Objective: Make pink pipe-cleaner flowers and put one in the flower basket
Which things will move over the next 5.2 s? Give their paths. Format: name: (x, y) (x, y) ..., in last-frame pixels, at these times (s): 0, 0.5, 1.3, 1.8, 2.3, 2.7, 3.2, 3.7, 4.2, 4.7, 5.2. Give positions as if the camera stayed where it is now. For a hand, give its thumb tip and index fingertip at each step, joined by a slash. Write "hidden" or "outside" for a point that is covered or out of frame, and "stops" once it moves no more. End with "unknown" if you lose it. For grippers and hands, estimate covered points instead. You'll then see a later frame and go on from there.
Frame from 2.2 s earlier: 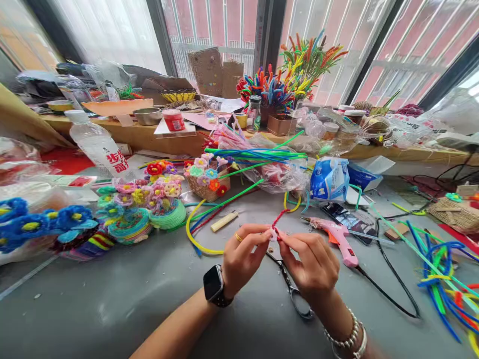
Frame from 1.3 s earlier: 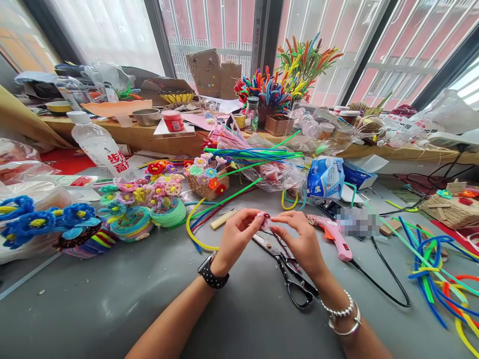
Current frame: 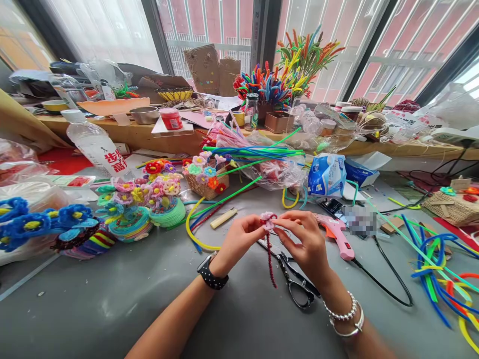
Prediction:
pink pipe-cleaner flower with red stem: (268, 222) (275, 226) (269, 223) (280, 229) (273, 225) (274, 226) (272, 225) (273, 226) (268, 224) (274, 234) (275, 240)
left hand: (271, 227)/(271, 227) (276, 236)/(274, 239) (262, 226)/(269, 225) (271, 232)/(278, 218) (267, 230)/(275, 222) (270, 231)/(274, 225) (270, 227)/(270, 226) (267, 229)/(273, 228) (271, 229)/(273, 223) (276, 238)/(284, 234) (275, 240)/(281, 238)
right hand: (279, 229)/(273, 222) (286, 230)/(281, 228) (287, 229)/(286, 221) (285, 226)/(283, 226) (277, 232)/(278, 224) (281, 230)/(279, 230) (277, 227)/(277, 226) (276, 230)/(276, 221) (278, 229)/(273, 226) (283, 219)/(272, 211) (284, 220)/(281, 212)

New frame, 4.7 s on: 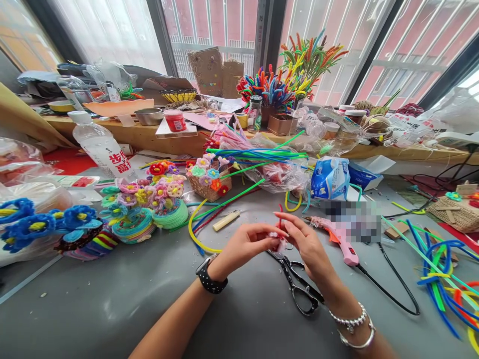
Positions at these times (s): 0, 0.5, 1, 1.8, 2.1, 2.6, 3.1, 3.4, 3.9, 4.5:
pink pipe-cleaner flower with red stem: (278, 238) (279, 244) (275, 242) (277, 229) (276, 232) (275, 230) (276, 232) (276, 231) (276, 224) (277, 225)
left hand: (281, 242)/(288, 239) (280, 244)/(286, 242) (277, 240)/(281, 239) (276, 230)/(282, 225) (276, 229)/(278, 227) (277, 228)/(277, 228) (277, 230)/(274, 232) (277, 230)/(274, 232) (271, 227)/(279, 222) (275, 232)/(277, 228)
right hand: (287, 223)/(276, 215) (289, 224)/(285, 215) (292, 221)/(284, 211) (283, 226)/(280, 230) (283, 227)/(279, 232) (283, 228)/(279, 230) (283, 228)/(281, 234) (284, 228)/(282, 235) (279, 234)/(278, 223) (278, 237)/(279, 220)

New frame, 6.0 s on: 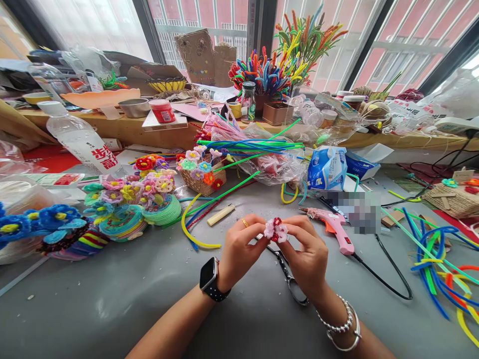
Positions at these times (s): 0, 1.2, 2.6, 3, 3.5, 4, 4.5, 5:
pink pipe-cleaner flower with red stem: (275, 230) (278, 223) (276, 221) (272, 217) (270, 226) (270, 226) (276, 223) (273, 228)
left hand: (271, 233)/(274, 238) (275, 233)/(280, 236) (283, 243)/(275, 246) (274, 230)/(271, 234) (268, 230)/(269, 233) (266, 229)/(269, 233) (273, 231)/(274, 230) (265, 231)/(269, 236)
right hand: (275, 234)/(274, 232) (275, 235)/(275, 221) (281, 217)/(268, 220) (272, 226)/(269, 217) (268, 230)/(269, 223) (271, 229)/(266, 222) (275, 227)/(271, 221) (268, 232)/(266, 230)

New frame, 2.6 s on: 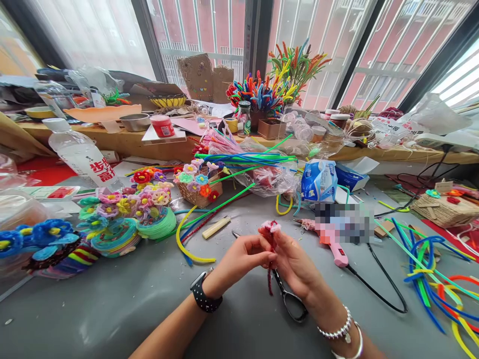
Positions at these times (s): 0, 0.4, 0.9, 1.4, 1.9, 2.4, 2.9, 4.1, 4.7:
pink pipe-cleaner flower with red stem: (271, 231) (267, 227) (265, 237) (265, 236) (271, 234) (268, 239) (265, 242) (243, 205) (235, 211)
left hand: (278, 254)/(270, 257) (269, 241)/(266, 245) (263, 241)/(264, 244) (261, 240)/(264, 244) (268, 241)/(269, 240) (260, 242)/(264, 247) (259, 242)/(266, 246) (235, 215)/(239, 213) (227, 216)/(235, 218)
right hand: (275, 228)/(263, 231) (267, 237)/(264, 227) (262, 241)/(263, 234) (265, 240)/(261, 233) (270, 238)/(265, 232) (263, 243)/(261, 241) (266, 243)/(258, 241) (269, 234)/(267, 223) (269, 233)/(263, 232)

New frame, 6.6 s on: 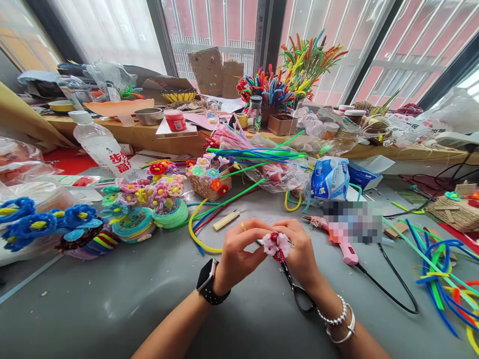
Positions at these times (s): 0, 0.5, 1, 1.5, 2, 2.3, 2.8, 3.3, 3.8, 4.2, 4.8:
pink pipe-cleaner flower with red stem: (276, 245) (265, 226) (265, 233) (271, 240) (264, 203) (249, 194) (236, 187) (239, 190) (224, 191) (247, 197) (239, 223)
yellow pipe cleaner: (191, 229) (191, 229) (191, 229) (191, 229) (191, 229) (191, 229) (191, 229) (191, 229) (191, 229) (191, 229) (199, 242)
left hand: (275, 242)/(280, 243) (268, 232)/(268, 224) (272, 239)/(263, 235) (275, 243)/(269, 242) (269, 229)/(270, 228) (253, 211)/(253, 211) (240, 201)/(240, 199) (242, 203)/(241, 203) (233, 201)/(235, 200) (239, 211)/(239, 214) (199, 219)/(194, 222)
right hand: (270, 235)/(266, 235) (268, 235)/(262, 234) (265, 239)/(259, 241) (264, 242)/(259, 241) (263, 244)/(263, 254) (275, 231)/(276, 241) (296, 239)/(294, 238) (297, 243)/(293, 242) (288, 242)/(290, 244) stops

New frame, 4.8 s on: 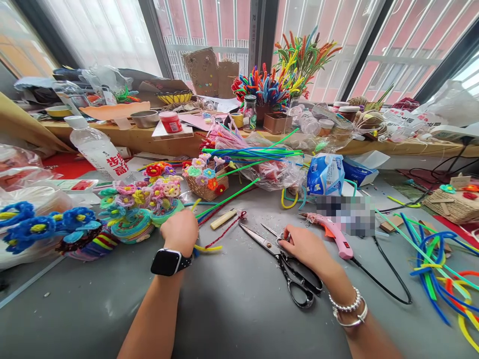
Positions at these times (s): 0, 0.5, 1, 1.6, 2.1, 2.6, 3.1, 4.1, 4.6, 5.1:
yellow pipe cleaner: (196, 241) (192, 241) (190, 233) (250, 224) (290, 198) (256, 225) (238, 228) (236, 232) (235, 229) (244, 238)
green pipe cleaner: (227, 200) (220, 208) (221, 210) (206, 216) stops
left hand: (196, 219)/(191, 222) (190, 225)/(186, 229) (187, 221)/(185, 229) (251, 212)/(244, 222) (226, 199)/(225, 201) (259, 220)/(255, 230) (268, 234)/(264, 239) (273, 239)/(267, 243) (265, 230)/(263, 230) (263, 226)/(263, 229)
right hand: (284, 241)/(286, 241) (283, 241)/(285, 241) (282, 239)/(284, 240) (266, 239)/(260, 234) (319, 209)/(302, 211) (279, 220)/(275, 220) (271, 225)/(268, 228) (272, 225)/(271, 224) (272, 228)/(265, 226) (269, 228)/(264, 224)

